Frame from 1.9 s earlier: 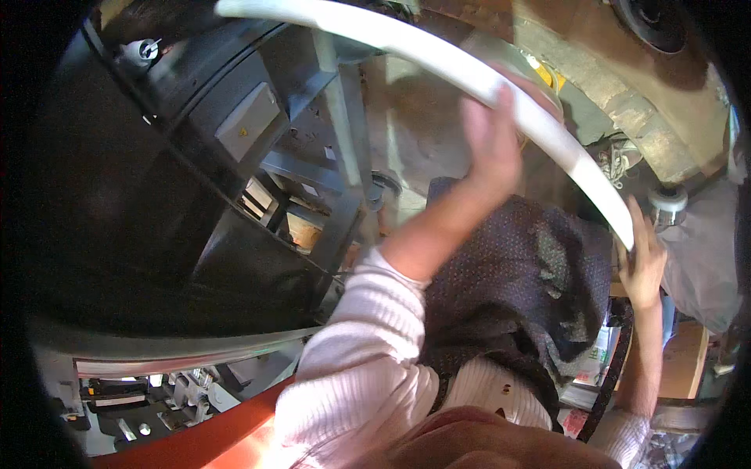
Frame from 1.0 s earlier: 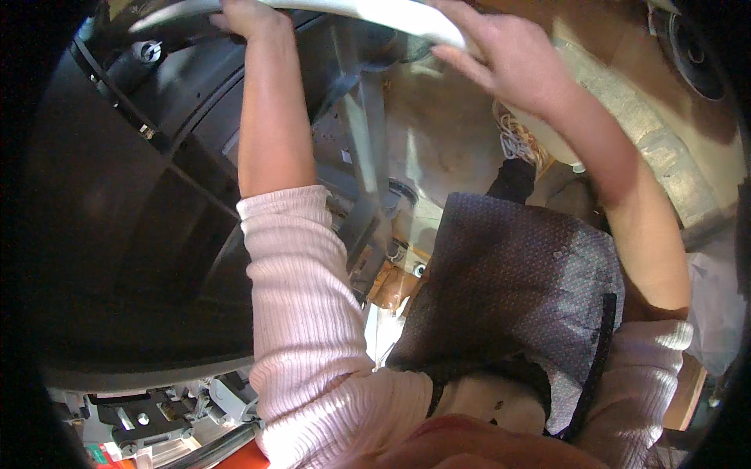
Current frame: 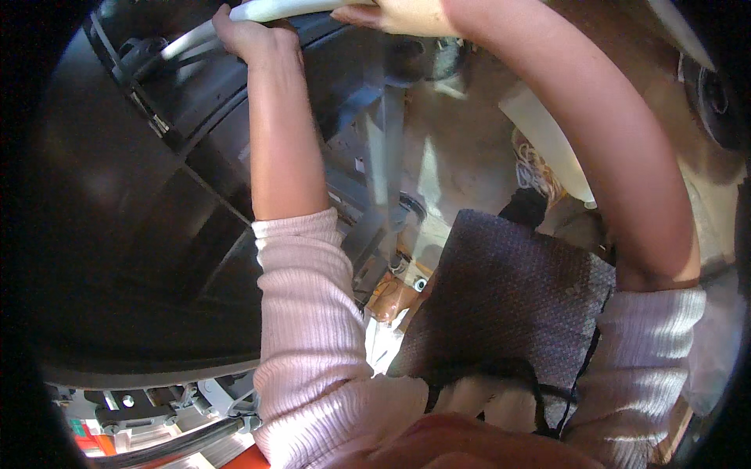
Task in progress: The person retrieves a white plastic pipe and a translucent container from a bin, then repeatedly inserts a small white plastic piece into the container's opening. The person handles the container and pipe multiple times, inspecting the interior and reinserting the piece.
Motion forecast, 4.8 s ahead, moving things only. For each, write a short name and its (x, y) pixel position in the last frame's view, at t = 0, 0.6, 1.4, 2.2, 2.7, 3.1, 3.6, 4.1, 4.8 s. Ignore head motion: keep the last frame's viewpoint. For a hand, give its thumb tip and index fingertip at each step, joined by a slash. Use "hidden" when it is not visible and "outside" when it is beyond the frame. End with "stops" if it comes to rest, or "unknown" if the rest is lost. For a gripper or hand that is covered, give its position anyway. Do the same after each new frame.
white plastic pipe: (270, 9) (270, 5) outside (354, 14) (562, 61) (668, 115) (618, 108) (574, 67) (610, 30)
torn cardboard box: hidden hidden hidden hidden outside (215, 17) (372, 7) outside outside
left hand: (214, 10)/(238, 3) outside outside (368, 2)/outside unknown
right hand: (345, 5)/outside (330, 11)/outside outside (533, 128)/(517, 67) (636, 242)/(643, 226) (644, 263)/(658, 254) (614, 259)/(622, 249) (609, 236)/(618, 234) (587, 144)/(616, 116)

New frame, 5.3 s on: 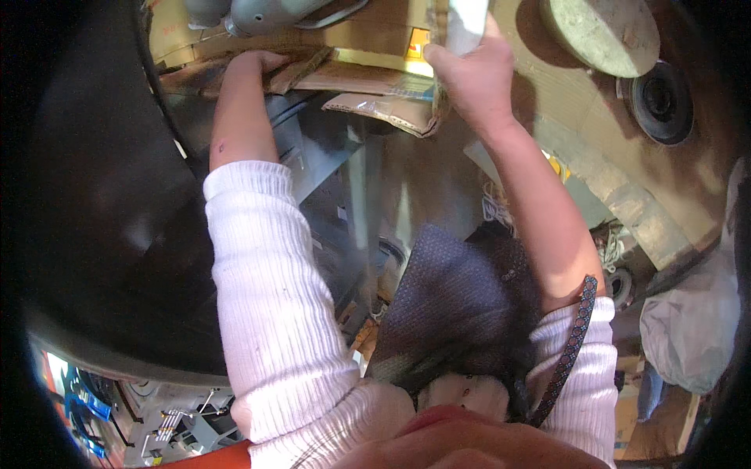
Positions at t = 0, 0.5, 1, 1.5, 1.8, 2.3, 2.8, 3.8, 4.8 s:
white plastic pipe: (467, 21) (505, 50) (591, 128) (619, 111) (625, 116) (628, 347) hidden hidden hidden
translucent flask shell with handle: (481, 162) (481, 162) (481, 162) (498, 200) (490, 227) (513, 260) (500, 361) hidden hidden
torn cardboard box: (311, 56) (338, 42) (360, 38) stops
left hand: (286, 61)/(268, 67) (322, 48)/(296, 40) (456, 130)/(442, 119) (502, 223)/(496, 226) (489, 258)/(484, 262) (504, 324)/(496, 323) outside unknown
right hand: (426, 42)/(449, 5) (485, 111)/(514, 80) (580, 228)/(593, 218) (589, 243)/(605, 228) (575, 327)/(589, 309) (551, 441)/(570, 429) (598, 466)/(613, 453) unknown

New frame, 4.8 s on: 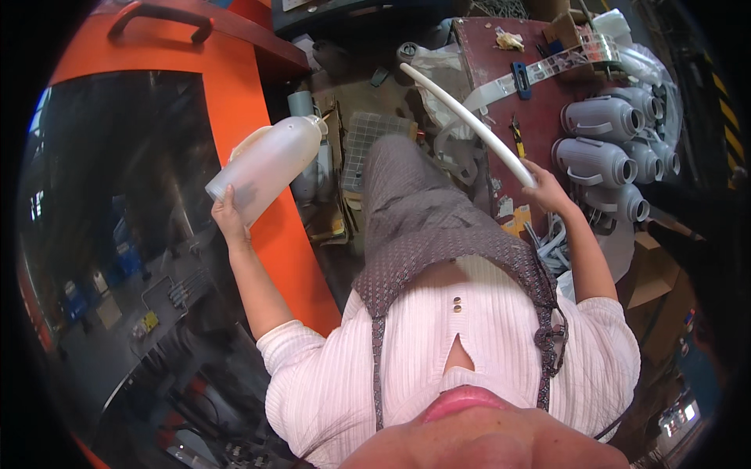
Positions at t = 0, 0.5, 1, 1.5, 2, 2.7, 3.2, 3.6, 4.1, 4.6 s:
white plastic pipe: (472, 121) (459, 101) (437, 97) (451, 173) (471, 189) hidden hidden hidden hidden hidden
translucent flask shell with handle: (268, 164) (255, 108) (304, 54) (305, 40) (331, 30) (346, 56) (404, 101) (386, 71) (361, 79) (362, 79)
left hand: (229, 184)/(235, 179) (239, 96)/(240, 99) (314, 53)/(309, 59) (303, 34)/(300, 44) (319, 31)/(314, 37) (285, 59)/(294, 57) (350, 90)/(360, 96) (305, 71)/(311, 74) (274, 120)/(273, 124) (279, 131)/(277, 129)
right hand: (524, 190)/(520, 157) (508, 158)/(505, 131) (469, 124)/(469, 114) (453, 203)/(460, 207) (454, 205)/(470, 208) (455, 176)/(458, 174) (484, 114)/(486, 103) (438, 54)/(437, 53) (403, 43)/(404, 46) (396, 47)/(400, 46)

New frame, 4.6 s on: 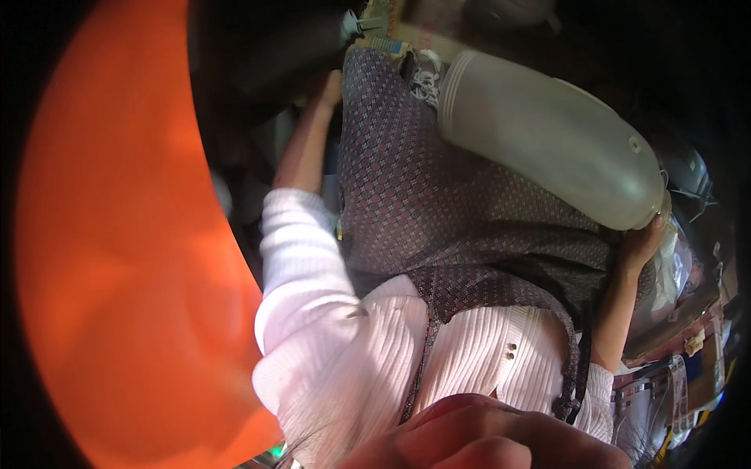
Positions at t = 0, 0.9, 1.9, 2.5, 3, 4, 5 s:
translucent flask shell with handle: (549, 138) (550, 149) (546, 140) (548, 136) (545, 132) (544, 150) (539, 123)
torn cardboard box: (435, 128) (435, 128) (435, 128) (435, 128) (435, 128) (316, 81) (312, 66)
blue-green flask shell: (299, 53) (299, 53) (327, 15) (258, 175) (251, 169) hidden hidden
left hand: (320, 78)/(319, 69) (313, 83)/(306, 68) (262, 33)/(257, 39) (261, 217)/(257, 220) (260, 195)/(240, 204) (291, 82)/(290, 81) (330, 83)/(320, 77)
right hand: (656, 216)/(653, 192) (660, 228)/(650, 200) (659, 210)/(646, 180) (657, 208)/(657, 183) (660, 211)/(655, 181) (650, 220)/(645, 191) (613, 181)/(633, 164)

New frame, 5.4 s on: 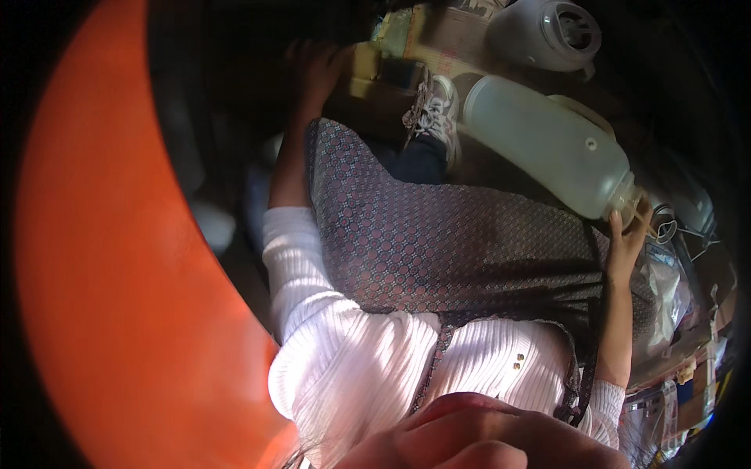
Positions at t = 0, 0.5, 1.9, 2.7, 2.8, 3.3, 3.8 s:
translucent flask shell with handle: (552, 147) (516, 141) (502, 116) (534, 92) stops
torn cardboard box: (329, 82) (347, 89) (344, 81) (330, 61) (328, 69) (320, 77) (326, 76)
left hand: (345, 59)/(337, 52) (354, 72)/(332, 49) (340, 40)/(339, 12) (337, 94)/(325, 92) (321, 89)/(312, 90) (240, 65)/(233, 69) (270, 47)/(258, 45)
right hand: (612, 207)/(634, 189) (568, 142)/(591, 143) (535, 109)/(536, 111) (386, 98)/(381, 70) (372, 113)/(374, 95) (381, 85)/(380, 86) (390, 68)/(389, 67)

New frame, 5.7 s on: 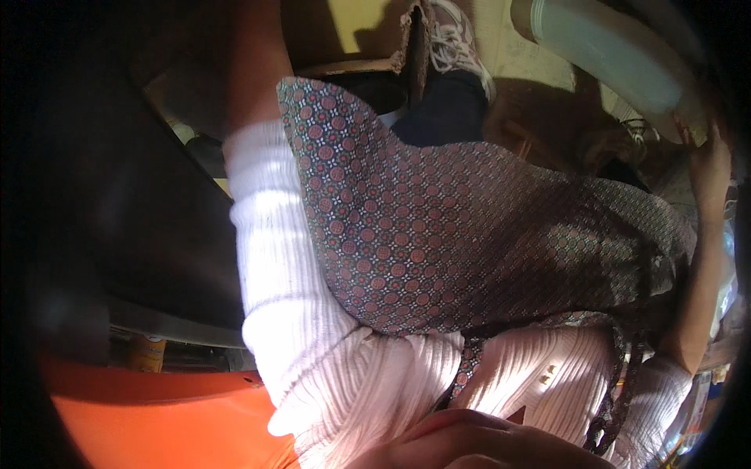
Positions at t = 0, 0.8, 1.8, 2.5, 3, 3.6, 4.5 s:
translucent flask shell with handle: (616, 64) (603, 47) (602, 24) outside outside (248, 34) (241, 16)
torn cardboard box: (334, 41) (311, 51) (300, 56) (281, 61) (277, 59) (299, 60) (297, 54)
left hand: outside (237, 37)/(217, 39) (202, 30)/(181, 41) (200, 70)/(178, 83) (204, 72)/(180, 86) (211, 69)/(182, 86) (214, 53)/(180, 73)
right hand: (686, 117)/(702, 93) (672, 159)/(689, 85) (666, 154)/(688, 69) (623, 42)/outside unknown

